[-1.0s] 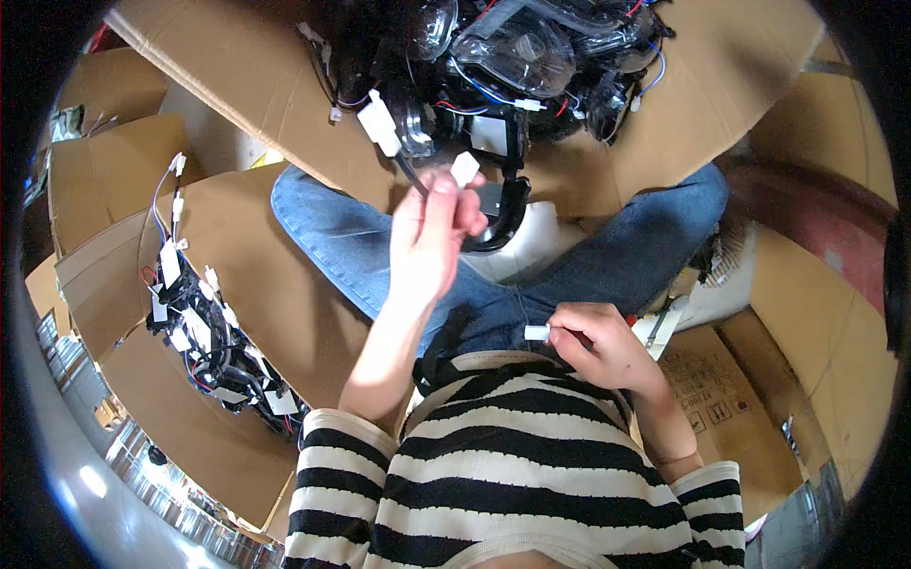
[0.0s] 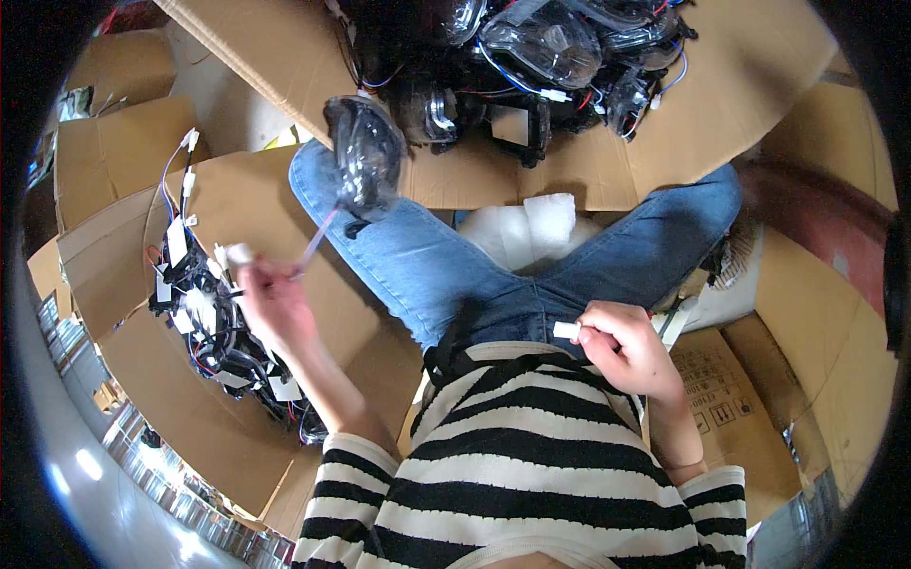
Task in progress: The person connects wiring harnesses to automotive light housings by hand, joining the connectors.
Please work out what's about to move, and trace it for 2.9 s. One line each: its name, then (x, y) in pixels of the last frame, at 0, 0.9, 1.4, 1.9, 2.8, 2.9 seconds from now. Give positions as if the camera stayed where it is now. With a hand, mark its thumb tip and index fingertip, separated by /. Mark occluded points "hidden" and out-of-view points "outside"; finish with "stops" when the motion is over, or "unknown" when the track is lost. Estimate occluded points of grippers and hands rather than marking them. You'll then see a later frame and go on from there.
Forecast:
clear-lens black light housing with wires: (364, 156) (452, 255) (451, 254) (458, 244) (448, 232) (450, 232)
wiring harness with white connector: (567, 331) (464, 349) (470, 360) (504, 335) (478, 332) (479, 331)
left hand: (246, 274)/(256, 264) (433, 358)/(441, 357) (446, 358)/(455, 356) (408, 332)/(439, 313) (454, 361)/(458, 343) (456, 361)/(459, 342)
right hand: (581, 338)/(585, 339) (482, 355)/(492, 353) (491, 361)/(499, 357) (522, 340)/(531, 340) (497, 343)/(500, 336) (497, 342)/(500, 334)

